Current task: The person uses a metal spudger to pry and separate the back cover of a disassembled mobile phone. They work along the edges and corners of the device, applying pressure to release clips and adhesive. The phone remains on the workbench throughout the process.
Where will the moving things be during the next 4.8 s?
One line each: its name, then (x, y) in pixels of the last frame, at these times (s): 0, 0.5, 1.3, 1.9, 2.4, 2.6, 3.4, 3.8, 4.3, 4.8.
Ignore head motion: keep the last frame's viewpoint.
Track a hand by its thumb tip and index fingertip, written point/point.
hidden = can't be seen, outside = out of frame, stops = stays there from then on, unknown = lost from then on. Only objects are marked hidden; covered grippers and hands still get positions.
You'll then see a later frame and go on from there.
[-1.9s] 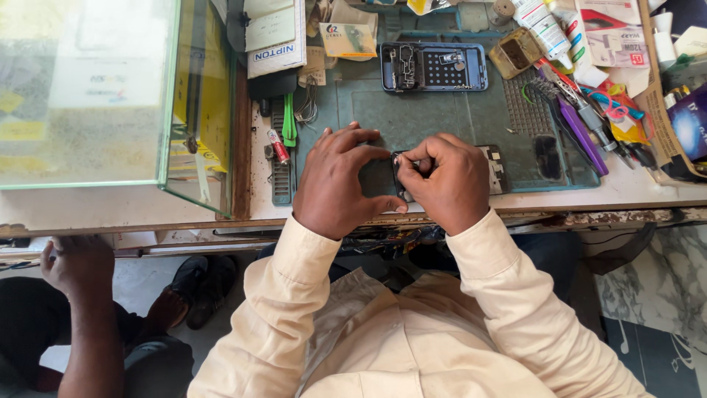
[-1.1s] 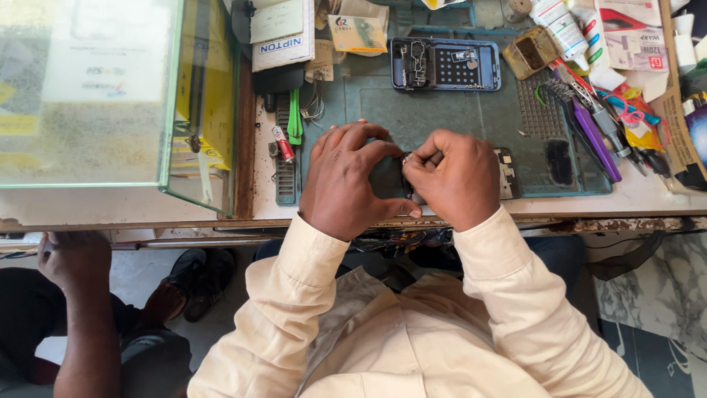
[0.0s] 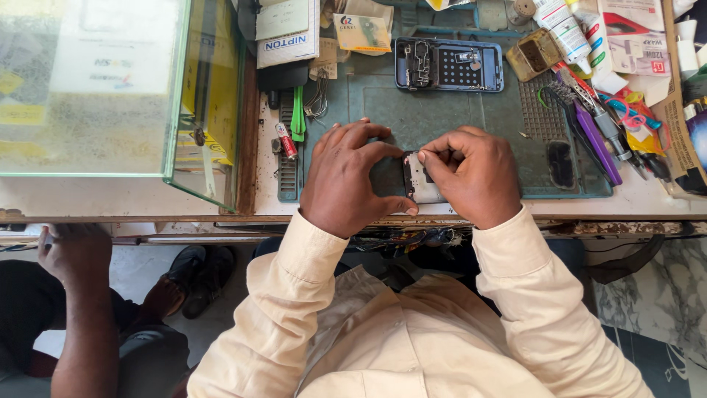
left hand: (411, 212)/(397, 152) (412, 213)/(399, 152) (412, 213)/(397, 153) (412, 211)/(397, 154) (412, 212)/(398, 153) (413, 211)/(399, 153) (412, 213)/(398, 153) (413, 211)/(399, 151) (413, 212)/(398, 155) (401, 150)/(400, 149)
right hand: (422, 156)/(427, 151) (418, 156)/(422, 153) (413, 158)/(424, 159) (421, 156)/(430, 158) (424, 155)/(428, 154) (422, 154)/(427, 152) (425, 155)/(431, 154) (421, 157)/(428, 154) (422, 150)/(427, 144) (456, 161)/(463, 155)

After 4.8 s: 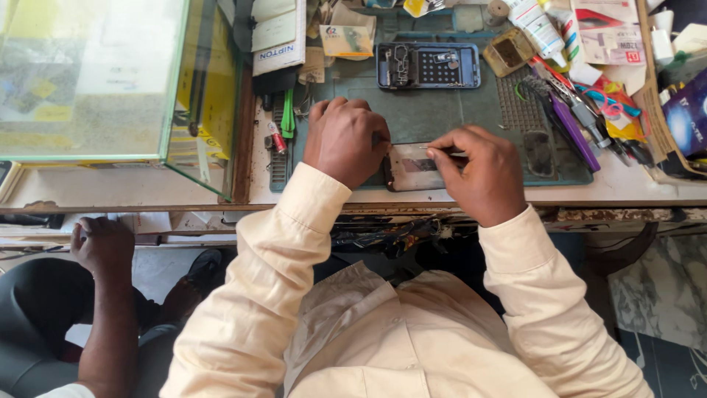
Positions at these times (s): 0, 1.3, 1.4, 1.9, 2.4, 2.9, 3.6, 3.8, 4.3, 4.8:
metal tweezers: hidden hidden hidden hidden hidden (574, 101) (590, 110) (587, 106) (583, 87) (604, 91)
left hand: (382, 145)/(382, 143) (384, 144)/(383, 137) (384, 147)/(384, 138) (427, 264)/(425, 257) (431, 266)/(433, 255) (394, 178)/(387, 157) (403, 190)/(386, 148) (408, 198)/(389, 147) stops
right hand: (431, 152)/(436, 146) (432, 149)/(439, 147) (432, 149)/(439, 147) (479, 137)/(484, 131) (532, 136)/(526, 128) (578, 115)/(588, 104) (599, 124)/(600, 116) (597, 129)/(598, 116) (601, 93)/(592, 81) (662, 90)/(673, 41)

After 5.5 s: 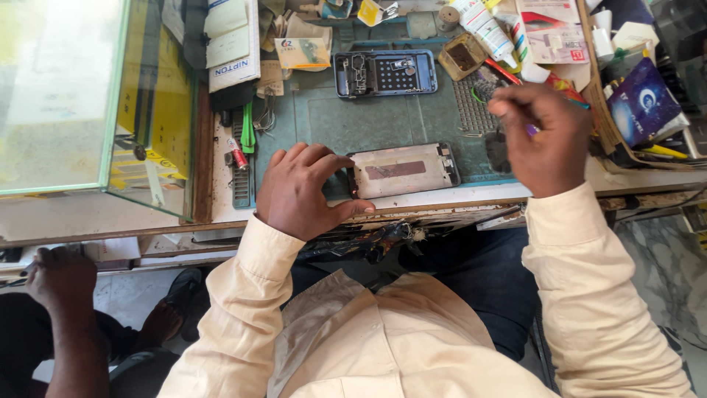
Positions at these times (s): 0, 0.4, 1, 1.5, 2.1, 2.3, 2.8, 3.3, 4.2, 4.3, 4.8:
metal tweezers: (517, 108) (541, 101) (494, 150) (493, 150) (475, 150) (460, 152) (483, 152) (478, 148) (470, 147) (467, 144) (486, 148)
right hand: (496, 104)/(504, 101) (534, 108)/(532, 77) (464, 142)/(462, 134) (462, 145)/(460, 137) (444, 148)/(443, 138) (431, 152)/(431, 141) (448, 145)/(452, 139) (443, 146)/(447, 139) (436, 142)/(440, 138) (431, 143)/(434, 139) (452, 137)/(454, 138)

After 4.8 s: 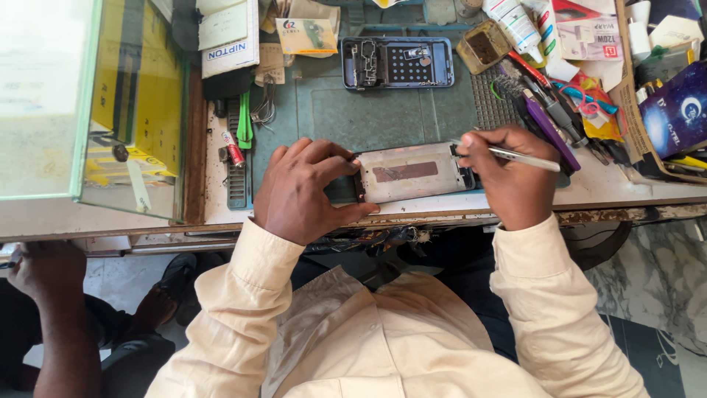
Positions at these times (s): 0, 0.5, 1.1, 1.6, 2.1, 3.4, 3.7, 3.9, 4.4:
metal tweezers: (505, 154) (495, 166) (482, 171) (481, 173) (473, 175) (419, 172) (405, 173) (400, 173) (405, 178)
left hand: (371, 208)/(356, 166) (380, 219)/(356, 148) (377, 219)/(359, 151) (377, 217)/(359, 152) (376, 217)/(359, 151) (376, 210)/(358, 178) stops
right hand: (469, 140)/(470, 141) (464, 163)/(468, 145) (453, 162)/(458, 154) (452, 167)/(454, 154) (446, 164)/(449, 154) (387, 166)/(395, 158) (376, 168)/(382, 159) (371, 171)/(374, 160) (373, 177)/(377, 167)

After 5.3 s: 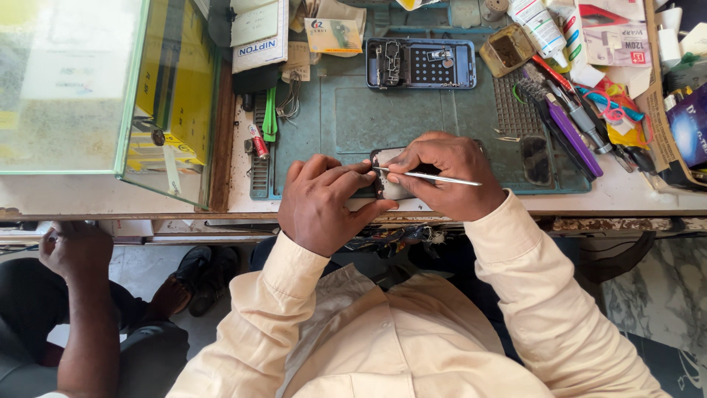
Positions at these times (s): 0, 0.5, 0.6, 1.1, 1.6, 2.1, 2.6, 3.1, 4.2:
right hand: (395, 178)/(402, 169) (393, 176)/(400, 166) (392, 172)/(399, 162) (389, 161)/(398, 160) (388, 160)/(397, 157) (400, 166)/(405, 158) (395, 171)/(395, 162) (401, 171)/(402, 162) (399, 165)/(405, 156)

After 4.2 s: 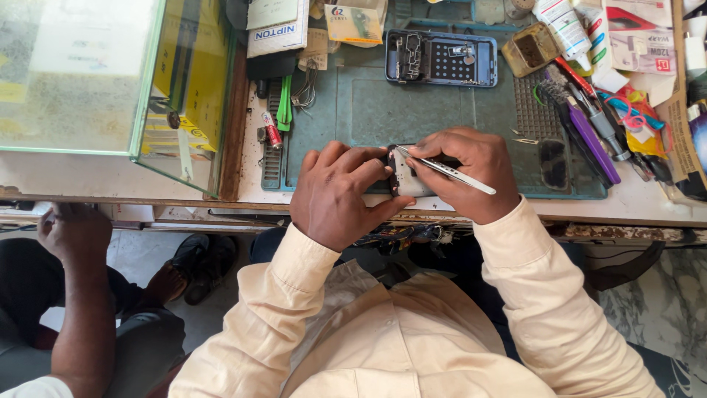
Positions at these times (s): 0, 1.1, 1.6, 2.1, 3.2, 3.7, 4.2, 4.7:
metal tweezers: (446, 170) (446, 173) (436, 173) (435, 173) (552, 163) (592, 178) (584, 174) (576, 183)
left hand: (409, 201)/(384, 177) (407, 200)/(381, 178) (406, 200)/(383, 177) (408, 201)/(385, 177) (405, 200)/(380, 177) (409, 203)/(382, 161) (418, 213)/(391, 137) (413, 203)/(400, 139)
right hand: (413, 162)/(420, 153) (415, 161)/(423, 155) (406, 161)/(413, 155) (406, 159)/(412, 154) (510, 144)/(522, 136) (565, 134)/(557, 126) (542, 154)/(534, 143) (539, 162)/(543, 149)

